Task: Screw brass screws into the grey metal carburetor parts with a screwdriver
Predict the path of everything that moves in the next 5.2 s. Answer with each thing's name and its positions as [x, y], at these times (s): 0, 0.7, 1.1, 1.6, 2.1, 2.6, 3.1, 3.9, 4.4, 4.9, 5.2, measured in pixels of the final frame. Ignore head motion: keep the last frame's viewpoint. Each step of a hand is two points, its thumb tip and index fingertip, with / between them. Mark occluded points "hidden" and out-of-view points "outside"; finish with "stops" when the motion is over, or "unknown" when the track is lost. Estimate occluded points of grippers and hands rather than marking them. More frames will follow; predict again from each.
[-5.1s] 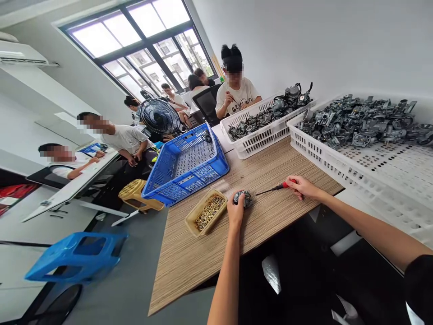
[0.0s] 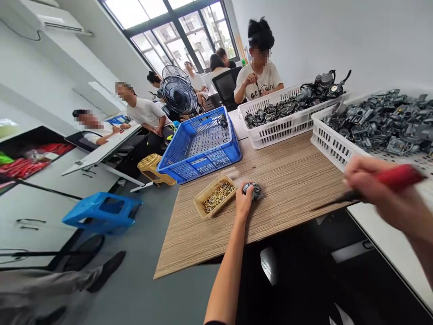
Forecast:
red-handled screwdriver: [369, 188] [286, 190] [284, 190] [286, 189] [286, 190] stops
right hand: [328, 180]/[344, 193] [289, 192]/[287, 189] [287, 193]/[287, 190] [288, 193]/[289, 190] [288, 190]/[294, 189] [289, 198]/[292, 196] [291, 195]/[292, 192] stops

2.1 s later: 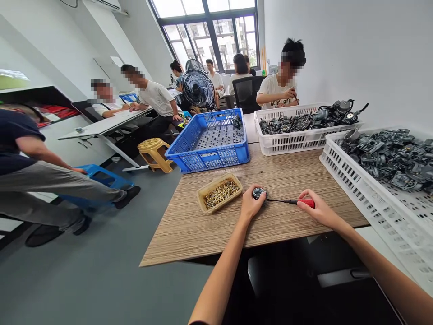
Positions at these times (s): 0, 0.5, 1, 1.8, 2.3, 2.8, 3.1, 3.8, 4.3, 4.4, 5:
right hand: [296, 201]/[301, 202] [294, 210]/[296, 209] [296, 208]/[296, 204] stops

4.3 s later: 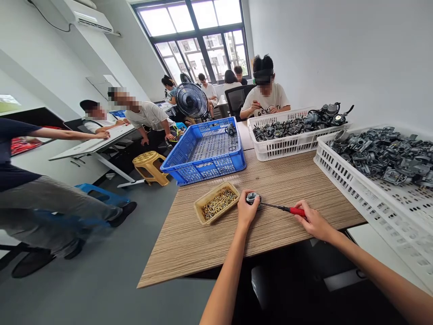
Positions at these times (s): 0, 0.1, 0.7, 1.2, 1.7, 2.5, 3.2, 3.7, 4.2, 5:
red-handled screwdriver: [286, 209] [286, 208] [286, 207] [285, 208] [285, 208] [285, 207] [288, 192] [290, 188] stops
grey metal carburetor part: [252, 199] [252, 198] [252, 198] [252, 198] [252, 198] [251, 198] [249, 201] [248, 205] [261, 215] hidden
right hand: [295, 214]/[296, 211] [295, 212]/[296, 212] [295, 210]/[297, 212] [295, 212]/[298, 212] [294, 210]/[296, 213] [294, 210]/[299, 215] [280, 204]/[283, 189] [252, 210]/[252, 192] [271, 209]/[279, 193] unknown

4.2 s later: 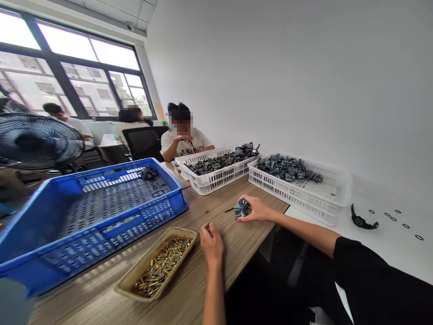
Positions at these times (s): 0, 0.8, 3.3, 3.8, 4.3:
grey metal carburetor part: [242, 209] outside [432, 233] stops
black wristwatch: [361, 221] [361, 221] [356, 212] [357, 211] [363, 207]
right hand: [238, 221]/[239, 205] outside [348, 200]/[354, 207] [348, 200]/[354, 207] [358, 195]/[361, 202]

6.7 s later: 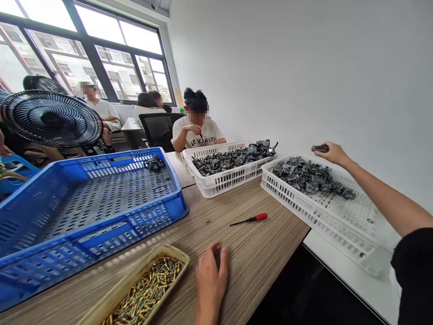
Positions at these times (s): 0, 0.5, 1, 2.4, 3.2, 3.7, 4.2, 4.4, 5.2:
grey metal carburetor part: hidden hidden hidden [296, 158] [232, 250] [230, 247] stops
left hand: [224, 249]/[219, 245] [225, 248]/[222, 244] [224, 247]/[221, 244] [226, 248]/[225, 245] [203, 249]/[211, 240] [240, 248]/[225, 236] [241, 252]/[225, 235] stops

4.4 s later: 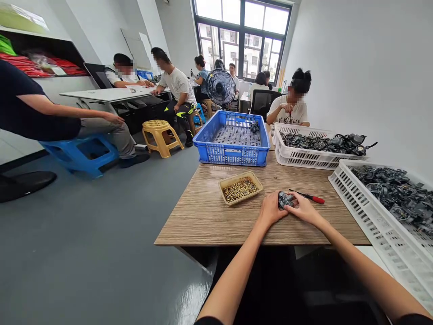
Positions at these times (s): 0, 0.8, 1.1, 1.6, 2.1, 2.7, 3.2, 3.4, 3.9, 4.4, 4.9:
left hand: [286, 209]/[282, 193] [289, 209]/[284, 194] [286, 209]/[283, 194] [286, 209]/[282, 194] [289, 207]/[283, 192] [287, 207]/[284, 192] [271, 206]/[274, 197] [239, 191]/[244, 188] [238, 192]/[241, 192] [238, 191]/[240, 191] [239, 196]/[241, 197]
right hand: [285, 206]/[285, 196] [288, 201]/[289, 200] [289, 196]/[288, 198] [288, 196]/[288, 195] [288, 190]/[288, 197] [292, 192]/[291, 197] [291, 194]/[288, 197] [304, 201]/[298, 201] [317, 209]/[309, 212] stops

